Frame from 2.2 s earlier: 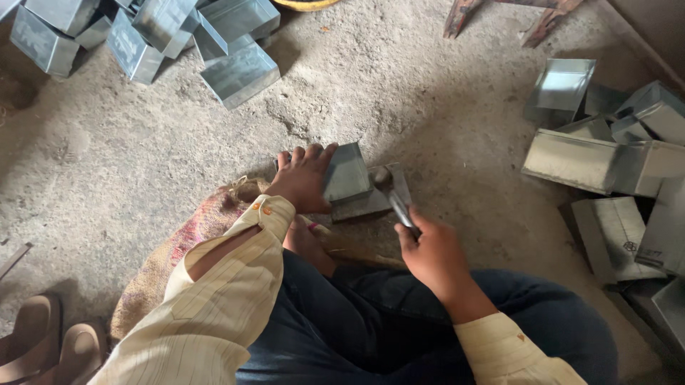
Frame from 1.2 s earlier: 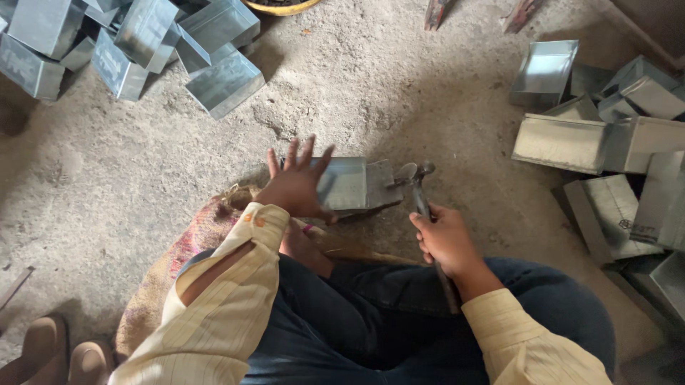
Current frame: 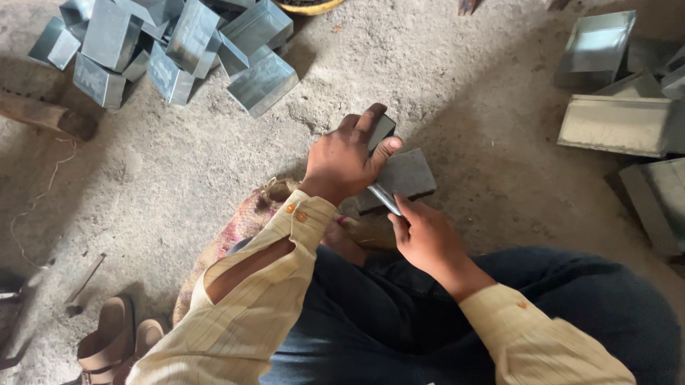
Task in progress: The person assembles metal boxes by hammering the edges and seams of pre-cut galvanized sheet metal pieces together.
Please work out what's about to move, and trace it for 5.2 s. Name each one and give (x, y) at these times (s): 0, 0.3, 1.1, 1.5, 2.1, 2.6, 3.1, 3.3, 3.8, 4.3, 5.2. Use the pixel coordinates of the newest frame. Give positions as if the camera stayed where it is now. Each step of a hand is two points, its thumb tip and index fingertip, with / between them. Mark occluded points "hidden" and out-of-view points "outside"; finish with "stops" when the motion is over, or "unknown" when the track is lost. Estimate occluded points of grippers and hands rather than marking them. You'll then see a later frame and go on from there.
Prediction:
ball-peen hammer: (390, 203) (390, 206) (385, 207) (385, 209) (420, 205) (404, 208) (479, 191) (469, 191) (421, 199) (458, 195) (445, 198)
galvanized sheet metal box: (370, 144) (371, 145) (376, 144) (373, 149) (402, 141) (398, 150) (354, 178) (354, 180) (364, 178) (361, 179) (349, 201)
left hand: (397, 143)/(377, 106) (392, 142)/(374, 107) (401, 147)/(381, 109) (396, 154)/(384, 112) (425, 142)/(411, 105) (414, 153)/(407, 112) (326, 167)/(306, 156) (363, 180)/(318, 133) (357, 214)/(360, 147) (355, 215)/(354, 149) (355, 220)/(342, 164)
right hand: (391, 216)/(394, 193) (392, 220)/(394, 201) (389, 220)/(389, 201) (394, 221)/(394, 203) (420, 218)/(423, 196) (412, 220)/(415, 202) (467, 204)/(465, 204) (464, 210)/(472, 191) (426, 220)/(430, 193) (448, 215)/(461, 189) (443, 219)/(458, 186)

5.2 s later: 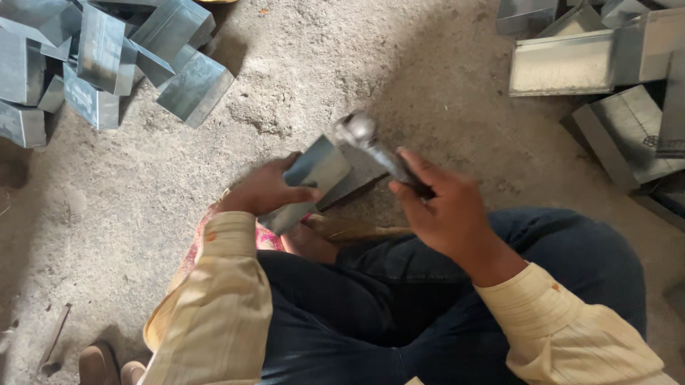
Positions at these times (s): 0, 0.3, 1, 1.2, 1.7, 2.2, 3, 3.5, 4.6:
ball-peen hammer: (392, 164) (499, 105) (352, 160) (355, 154) (368, 152) (461, 115) (361, 156) (359, 152) (486, 104)
galvanized sheet metal box: (306, 184) (299, 190) (299, 191) (299, 189) (301, 186) (309, 136) (312, 135) (313, 133) (302, 186)
left hand: (315, 202)/(292, 147) (297, 170)/(289, 172) (299, 173)/(288, 162) (297, 173)/(286, 162) (300, 168)/(290, 159) (324, 182)/(275, 120) (326, 183)/(279, 120) (327, 184)/(278, 121) (300, 172)/(293, 160)
right hand: (394, 186)/(402, 148) (475, 153)/(475, 139) (356, 178)/(358, 150) (363, 180)/(365, 150) (374, 175)/(379, 146) (437, 146)/(444, 103) (361, 175)/(364, 143) (353, 167)/(361, 133) (448, 141)/(475, 82)

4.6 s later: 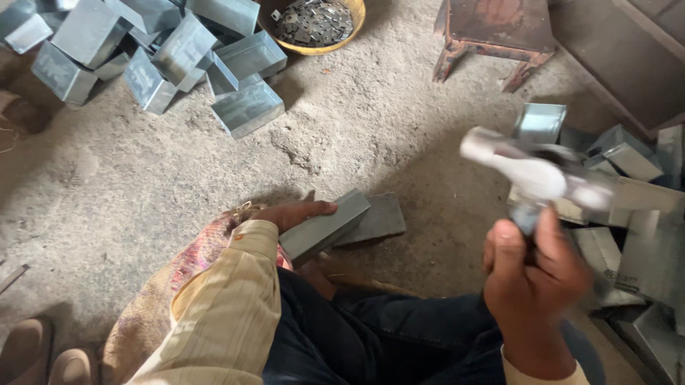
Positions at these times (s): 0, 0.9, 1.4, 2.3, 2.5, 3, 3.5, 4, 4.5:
ball-peen hammer: (528, 209) (453, 240) (451, 248) (413, 230) (414, 228) (450, 234) (464, 223) (457, 227) (455, 212)
galvanized sheet metal box: (324, 227) (341, 220) (333, 220) (334, 216) (335, 215) (335, 207) (340, 199) (352, 224) (369, 217)
left hand: (333, 214)/(318, 202) (360, 234)/(338, 182) (367, 209)/(337, 186) (357, 210)/(341, 184) (357, 210)/(342, 183) (366, 209)/(328, 179) (352, 202)/(310, 169) (351, 219)/(325, 176) (332, 209)/(324, 198)
right hand: (495, 226)/(520, 191) (449, 224)/(446, 230) (449, 229)/(450, 238) (409, 247)/(414, 227) (412, 238)/(420, 215) (441, 217)/(428, 220) (453, 210)/(449, 212) (446, 216)/(442, 218) (447, 222)/(460, 209)

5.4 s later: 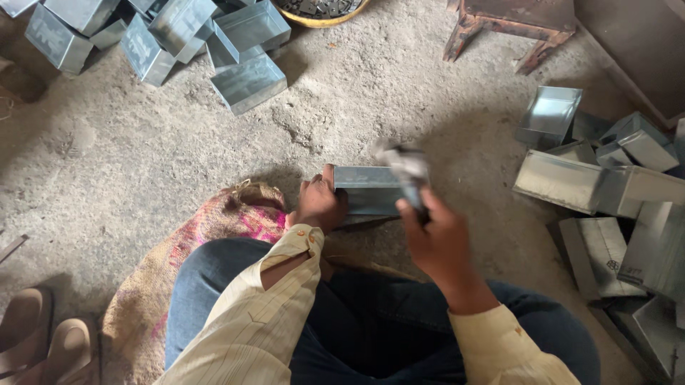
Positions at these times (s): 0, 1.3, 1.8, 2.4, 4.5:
ball-peen hammer: (413, 195) (476, 206) (409, 216) (422, 214) (415, 212)
galvanized sheet metal box: (370, 191) (357, 184) (347, 173) (344, 170) hidden
left hand: (341, 191)/(334, 174) (321, 171)/(315, 182) (308, 157)/(306, 164) (304, 155)/(302, 161) (273, 147)/(279, 138)
right hand: (403, 198)/(413, 189) (462, 198)/(459, 189) (408, 225)/(414, 200) (414, 229)/(421, 208) (417, 212)/(442, 181)

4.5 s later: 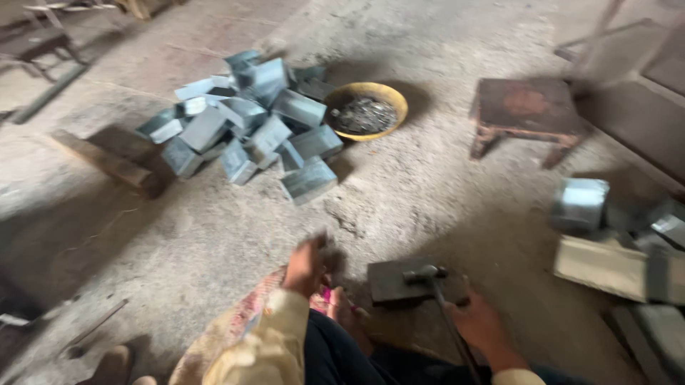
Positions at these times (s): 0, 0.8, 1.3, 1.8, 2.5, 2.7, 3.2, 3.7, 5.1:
ball-peen hammer: (443, 305) (446, 331) (446, 331) (445, 326) (442, 319) (457, 280) (438, 297) (435, 298) (437, 302)
galvanized sheet metal box: hidden outside (659, 283) (380, 268) (352, 249) (349, 245) (358, 236) (374, 246) (371, 246)
left hand: (319, 238)/(324, 232) (350, 294)/(344, 289) (376, 287)/(373, 285) (385, 281)/(369, 271) (346, 256)/(327, 234) (349, 247)/(331, 227) (361, 250)/(350, 216) (375, 266)/(366, 237) (369, 267)/(360, 237)
right hand: (446, 306)/(469, 278) outside (638, 299)/outside (404, 312)/(409, 273) (438, 326)/(437, 330) (458, 313)/(467, 298) (446, 318)/(451, 295) (447, 321)/(449, 300) (447, 322)/(451, 307)

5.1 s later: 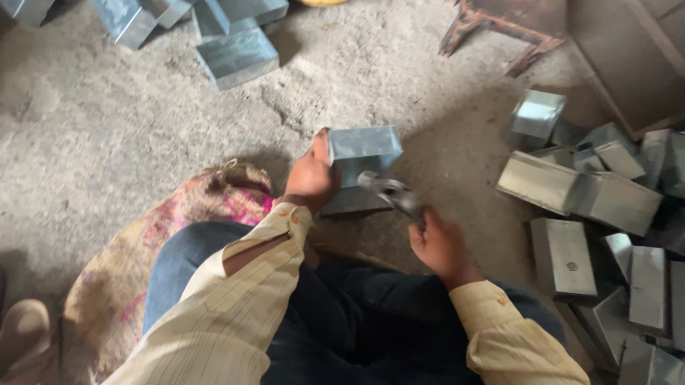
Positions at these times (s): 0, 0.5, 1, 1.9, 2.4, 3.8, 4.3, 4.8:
ball-peen hammer: (405, 204) (425, 206) (391, 206) (400, 187) (475, 186) (439, 181) (430, 179) (441, 182)
galvanized sheet metal box: (363, 157) (365, 158) (364, 158) (354, 157) (342, 193) (330, 175) stops
left hand: (332, 164)/(323, 126) (335, 165)/(328, 127) (341, 161)/(331, 125) (333, 157)/(320, 121) (321, 180)/(327, 155) (296, 148)/(289, 148) (296, 144)/(286, 147) (297, 150)/(284, 136)
right hand: (412, 224)/(418, 208) (414, 221)/(420, 214) (404, 224)/(410, 211) (414, 221)/(418, 202) (457, 196)/(461, 191) (444, 205)/(446, 192) (435, 202)/(438, 185) (438, 197)/(440, 186)

